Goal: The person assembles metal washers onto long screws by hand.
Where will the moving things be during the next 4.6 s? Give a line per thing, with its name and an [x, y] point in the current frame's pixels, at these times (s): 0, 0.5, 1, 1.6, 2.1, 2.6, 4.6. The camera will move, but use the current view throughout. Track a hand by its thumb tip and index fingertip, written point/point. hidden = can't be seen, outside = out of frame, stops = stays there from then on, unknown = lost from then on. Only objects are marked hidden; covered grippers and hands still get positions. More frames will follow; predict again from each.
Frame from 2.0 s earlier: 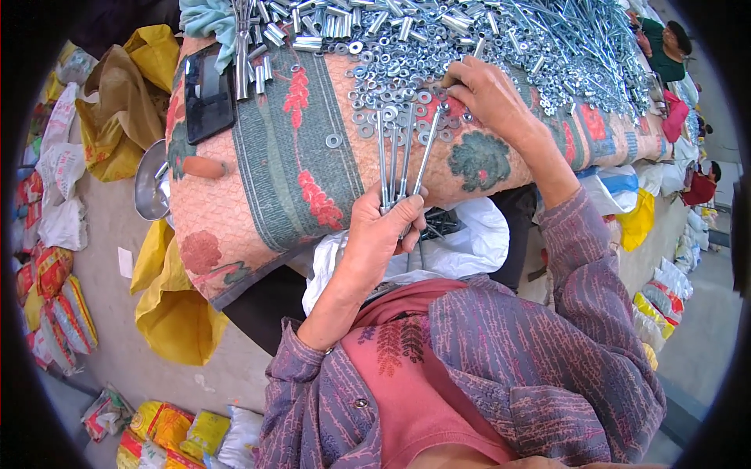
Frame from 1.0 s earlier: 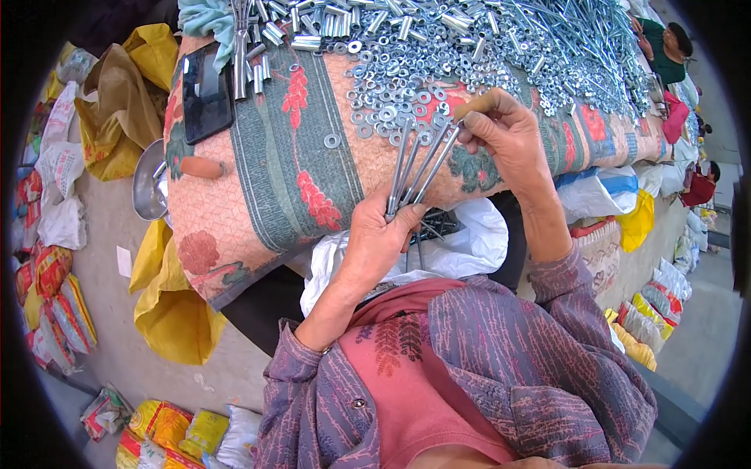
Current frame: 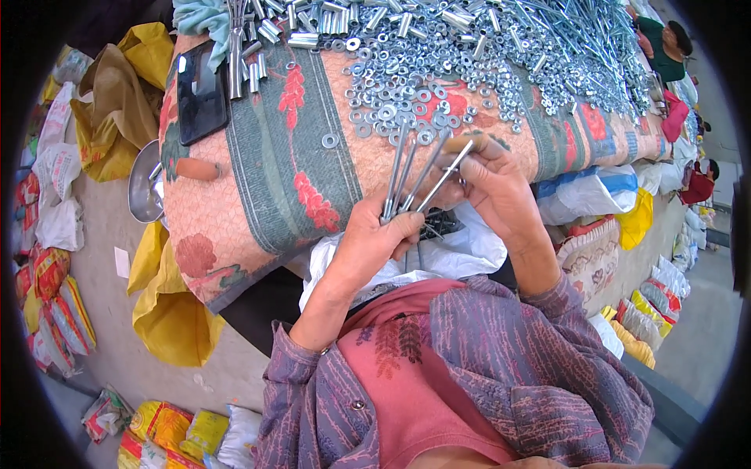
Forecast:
long steel screw: [445, 177] [446, 180] [447, 179] [436, 167] [450, 181] [476, 179] [475, 179]
long steel screw: [426, 171] [430, 171] [428, 169] [409, 163] [424, 168] stops
long steel screw: [404, 178] [407, 181] [407, 177] [388, 173] [400, 179] [399, 179] [405, 179]
long steel screw: [394, 170] [399, 172] [399, 169] [376, 165] [389, 169] [390, 169] [400, 169]
right hand: [466, 159]/[450, 145] [527, 115]/[469, 101] [526, 143]/[485, 95] [467, 118]/[466, 107] [482, 144]/[476, 135] [488, 177]/[475, 160] [463, 188]/[452, 188]

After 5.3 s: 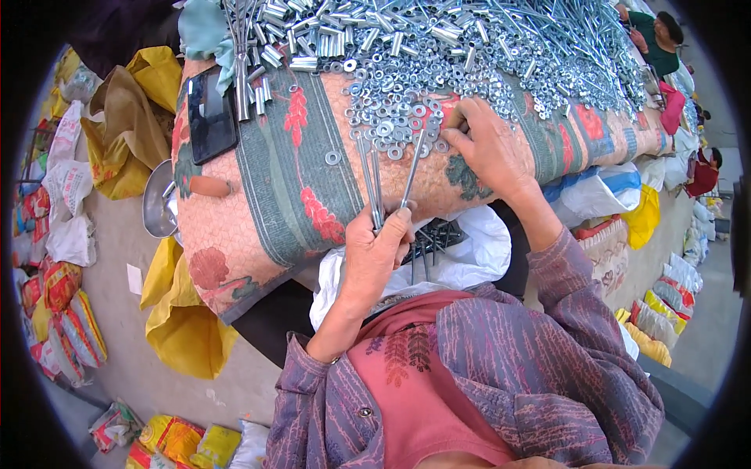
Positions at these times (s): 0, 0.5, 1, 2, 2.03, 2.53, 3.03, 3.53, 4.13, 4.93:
long steel screw: [413, 170] [426, 178] [390, 169] [444, 187] [446, 187] [450, 193] [459, 201] [449, 187] [457, 223] [464, 195]
long steel screw: [377, 185] [391, 193] [358, 189] [411, 197] [411, 197] [410, 196] [417, 209] [397, 194] [406, 222] [390, 201]
long steel screw: [368, 181] [381, 186] [349, 185] [403, 189] [404, 189] [401, 190] [409, 200] [386, 187] [396, 212] [378, 196]
left hand: [407, 210]/[411, 210] [414, 215]/[417, 221] [393, 211]/[403, 215] [430, 222]/[427, 232] [431, 222]/[427, 232] [431, 227]/[427, 232] [438, 237]/[442, 242] [427, 226]/[427, 229] [430, 256]/[423, 260] [422, 230]/[421, 230]
right hand: [451, 131]/[459, 121] [435, 118]/[425, 112] [442, 123]/[433, 114] [469, 139]/[465, 140] [467, 141]/[463, 143] [478, 155]/[472, 150] [486, 165]/[483, 155] [473, 120]/[473, 111] [483, 197]/[482, 177] [469, 193]/[462, 180]

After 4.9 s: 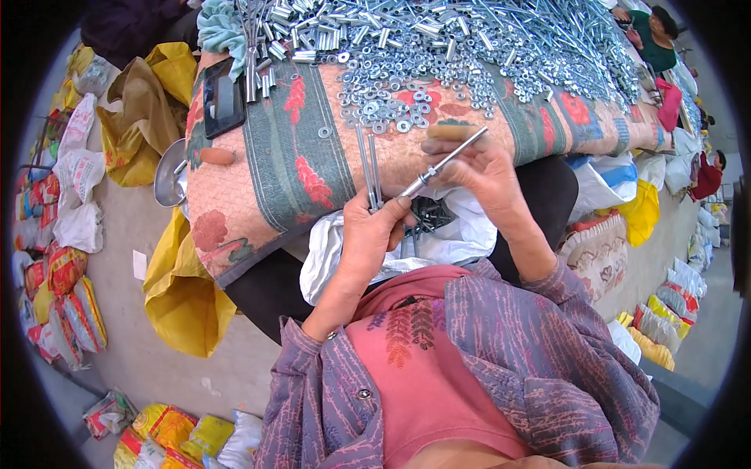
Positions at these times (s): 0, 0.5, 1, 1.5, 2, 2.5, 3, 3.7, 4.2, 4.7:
long steel screw: [442, 164] [451, 161] [465, 168] [439, 147] hidden hidden hidden hidden hidden hidden
long steel screw: [375, 171] [379, 165] [397, 170] [409, 183] [375, 161] [380, 148] [393, 150] [400, 152] [414, 169] [412, 163]
long steel screw: [365, 166] [371, 160] [388, 164] [410, 178] [370, 155] [364, 146] [372, 145] [376, 150] [401, 165] [385, 152]
left hand: [405, 198]/[404, 200] [409, 193]/[409, 195] [417, 199]/[414, 203] [404, 196]/[398, 192] [389, 177]/[398, 168] [378, 174]/[391, 176] [385, 175]/[393, 183] [390, 178]/[394, 187] [400, 191]/[397, 198] [397, 186]/[399, 190]
right hand: [445, 160]/[440, 150] [456, 150]/[444, 134] [485, 146]/[455, 139] [427, 161]/[424, 167] [406, 93]/[401, 85] [427, 80]/[427, 76] [428, 96]/[426, 89] [436, 96]/[437, 89] [430, 135]/[422, 139] [442, 122]/[434, 109]

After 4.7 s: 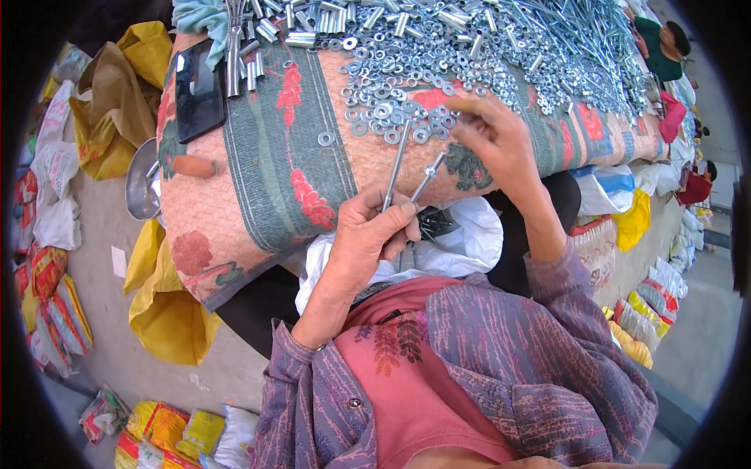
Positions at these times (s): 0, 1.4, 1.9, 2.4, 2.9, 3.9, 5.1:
long steel screw: [427, 179] [454, 165] [456, 176] [457, 184] [447, 165] [451, 175] [433, 191]
long steel screw: [397, 164] [397, 163] [397, 166] [405, 176] [399, 168] [402, 173] [413, 177]
right hand: [462, 132]/[453, 114] [441, 179]/[434, 162] [468, 169]/[455, 158] [471, 173]/[456, 169] [471, 158]/[448, 145] [467, 159]/[440, 150] [457, 159]/[448, 155]

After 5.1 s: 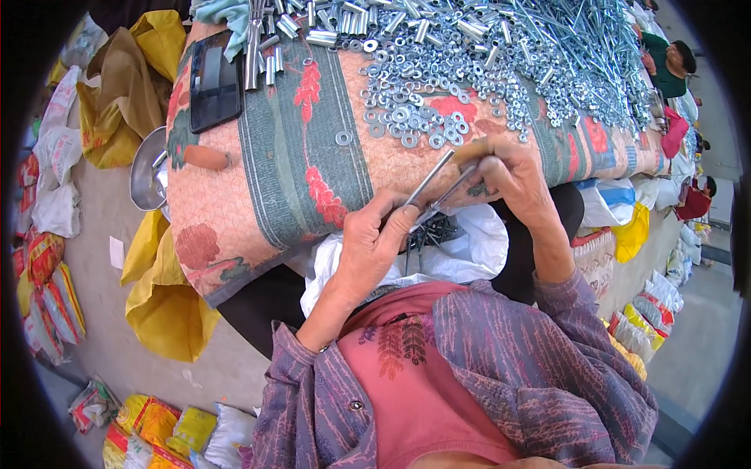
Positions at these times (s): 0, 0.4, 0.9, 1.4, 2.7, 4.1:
long steel screw: [427, 181] [414, 164] [419, 164] [424, 169] [430, 170] [441, 141]
left hand: [418, 213]/[413, 214] [408, 198]/[413, 205] [407, 197]/[416, 201] [406, 202]/[420, 207] [409, 202]/[409, 205] [402, 185]/[413, 202]
right hand: [471, 165]/[461, 161] [455, 117]/[456, 110] [438, 96]/[440, 89] [453, 108]/[448, 101] [446, 118]/[445, 106] [460, 170]/[450, 140]

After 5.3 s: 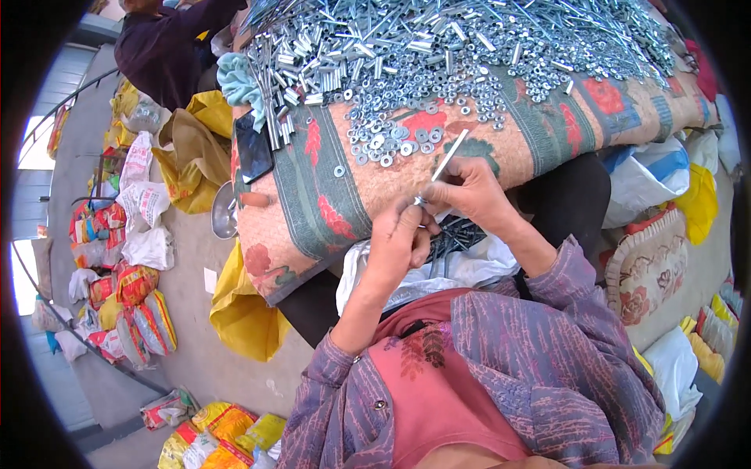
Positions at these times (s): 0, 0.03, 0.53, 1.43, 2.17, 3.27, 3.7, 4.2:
left hand: [414, 202]/[425, 213] [413, 202]/[423, 214] [420, 209]/[422, 218] [337, 198]/[336, 204] [346, 212]/[341, 215] stops
right hand: [426, 188]/[425, 186] [425, 187]/[423, 182] [429, 192]/[427, 191] [493, 42]/[496, 36] [496, 11]/[494, 3] outside outside outside

